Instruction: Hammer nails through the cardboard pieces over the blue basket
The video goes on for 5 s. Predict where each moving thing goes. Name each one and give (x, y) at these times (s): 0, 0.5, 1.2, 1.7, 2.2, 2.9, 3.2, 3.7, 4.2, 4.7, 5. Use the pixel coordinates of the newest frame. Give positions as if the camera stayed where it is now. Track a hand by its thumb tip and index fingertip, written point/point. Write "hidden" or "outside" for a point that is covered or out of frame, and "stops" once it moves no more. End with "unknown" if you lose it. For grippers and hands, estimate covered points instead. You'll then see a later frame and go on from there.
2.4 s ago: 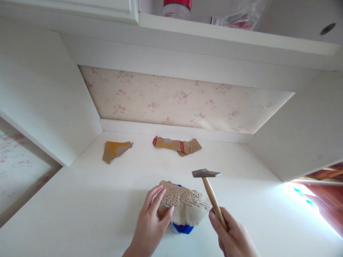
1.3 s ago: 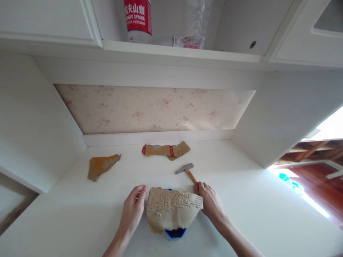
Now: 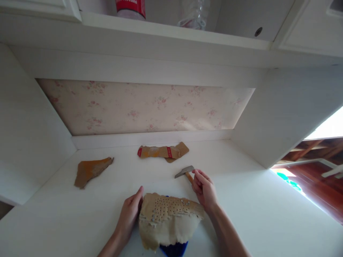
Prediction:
wooden-handled hammer: (193, 183) (196, 196) stops
perforated brown cardboard piece: (169, 219) (168, 222) (161, 185) (154, 165) (169, 172) (172, 177) (173, 179) (161, 170) (160, 170) (156, 173) (144, 165)
small bunch of metal nails: hidden hidden hidden hidden hidden hidden hidden hidden hidden (155, 184) (163, 175)
left hand: (144, 188)/(142, 206) (149, 204)/(144, 219) (137, 192)/(143, 190) (149, 180)/(146, 178) (156, 184)/(155, 179) (162, 190)/(163, 183) (164, 190)/(164, 186) (154, 183)/(153, 180) (155, 182)/(155, 183) (150, 183)/(149, 189) (137, 177)/(137, 181)
right hand: (196, 170)/(195, 174) (191, 175)/(189, 181) (184, 179)/(179, 188) (168, 189)/(167, 200) (168, 193)/(163, 191) (171, 197)/(165, 198) (168, 199)/(165, 200) (178, 182)/(175, 177) (158, 184)/(153, 181) (162, 192)/(155, 188) (168, 180)/(162, 178)

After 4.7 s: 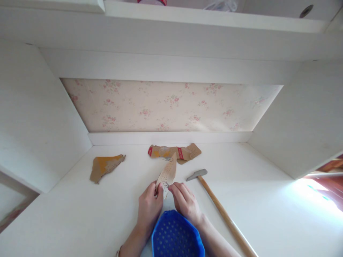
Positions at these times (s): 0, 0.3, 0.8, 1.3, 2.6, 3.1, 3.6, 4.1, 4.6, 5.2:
perforated brown cardboard piece: (168, 173) (155, 164) (161, 170) (164, 176) (158, 190) (151, 204) (150, 207) (148, 215) stops
small bunch of metal nails: (167, 186) (175, 177) (170, 183) (170, 191) hidden hidden hidden hidden hidden hidden
left hand: (162, 184)/(160, 190) (148, 176)/(148, 181) (153, 178)/(152, 182) (148, 175)/(149, 172) (146, 184)/(148, 179) (152, 189)/(155, 181) (148, 198)/(158, 184) (154, 199)/(161, 186) (153, 199)/(161, 187) (155, 196)/(162, 185)
right hand: (174, 195)/(167, 190) (180, 182)/(174, 180) (174, 188)/(166, 186) (184, 180)/(184, 169) (175, 181)/(170, 183) (168, 189)/(165, 193) (169, 192)/(166, 198) (166, 195)/(164, 201) (167, 195)/(164, 201) (164, 184)/(161, 189)

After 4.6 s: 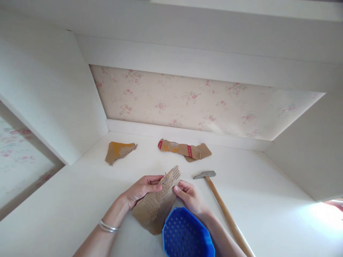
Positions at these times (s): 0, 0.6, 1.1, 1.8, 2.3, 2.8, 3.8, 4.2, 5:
left hand: (163, 188)/(170, 179) (165, 185)/(171, 178) (165, 185)/(168, 178) (164, 194)/(172, 176) (166, 193)/(174, 179) (164, 186)/(170, 172) (164, 179)/(170, 177) (163, 179)/(171, 178) (164, 189)/(168, 178)
right hand: (175, 187)/(172, 192) (174, 177)/(170, 181) (174, 179)/(172, 186) (174, 184)/(170, 188) (173, 184)/(171, 191) (172, 182)/(168, 180) (173, 181)/(169, 189) (172, 181)/(171, 190) (173, 185)/(169, 177)

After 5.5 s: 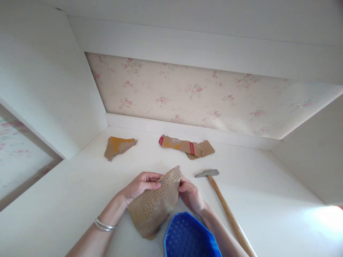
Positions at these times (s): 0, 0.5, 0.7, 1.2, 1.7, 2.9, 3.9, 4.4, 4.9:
perforated brown cardboard piece: (156, 203) (154, 209) (154, 210) (156, 211) (155, 207) (157, 198) (152, 178) (160, 177) (162, 185)
left hand: (162, 187)/(168, 179) (161, 186)/(166, 181) (162, 186)/(167, 181) (165, 188)/(169, 175) (165, 185)/(168, 175) (159, 176)/(165, 171) (143, 162)/(145, 162) (152, 167)/(152, 162) (154, 168)/(156, 163)
right hand: (179, 192)/(170, 184) (168, 188)/(166, 189) (167, 188)/(163, 187) (170, 184)/(166, 185) (169, 183)/(166, 180) (162, 170)/(159, 168) (185, 172)/(182, 175) (181, 171)/(178, 172) (158, 166)/(157, 171)

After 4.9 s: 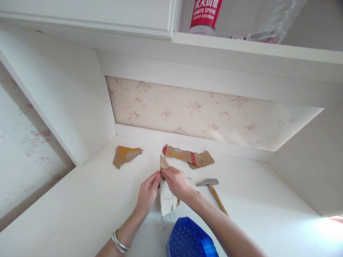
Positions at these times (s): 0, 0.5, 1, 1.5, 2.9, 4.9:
perforated brown cardboard piece: (168, 191) (168, 196) (167, 202) (169, 202) (164, 180) (181, 152)
left hand: (160, 175)/(162, 171) (160, 178)/(164, 175) (166, 183)/(171, 181) (165, 185)/(169, 185) (157, 175)/(156, 170) (130, 152)/(124, 154)
right hand: (164, 174)/(163, 179) (166, 180)/(163, 181) (167, 183)/(167, 180) (168, 185)/(168, 182) (189, 188)/(187, 192) (194, 190)/(190, 193)

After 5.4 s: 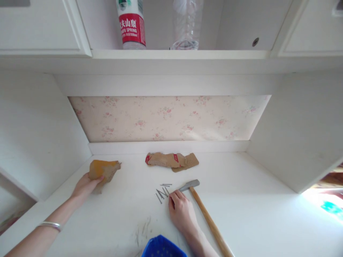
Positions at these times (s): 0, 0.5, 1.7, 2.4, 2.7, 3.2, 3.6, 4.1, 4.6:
cardboard piece with yellow tape: (115, 177) (127, 181) (135, 222) (147, 254) (169, 244) (172, 234) (169, 233) (169, 237) (169, 239)
right hand: (174, 198)/(170, 203) (174, 198)/(169, 203) (160, 226)/(163, 194) (180, 241)/(182, 229) (200, 245)/(201, 241) (198, 249)/(196, 248) (195, 252)/(191, 241) (171, 186)/(173, 184) (168, 186)/(169, 180)

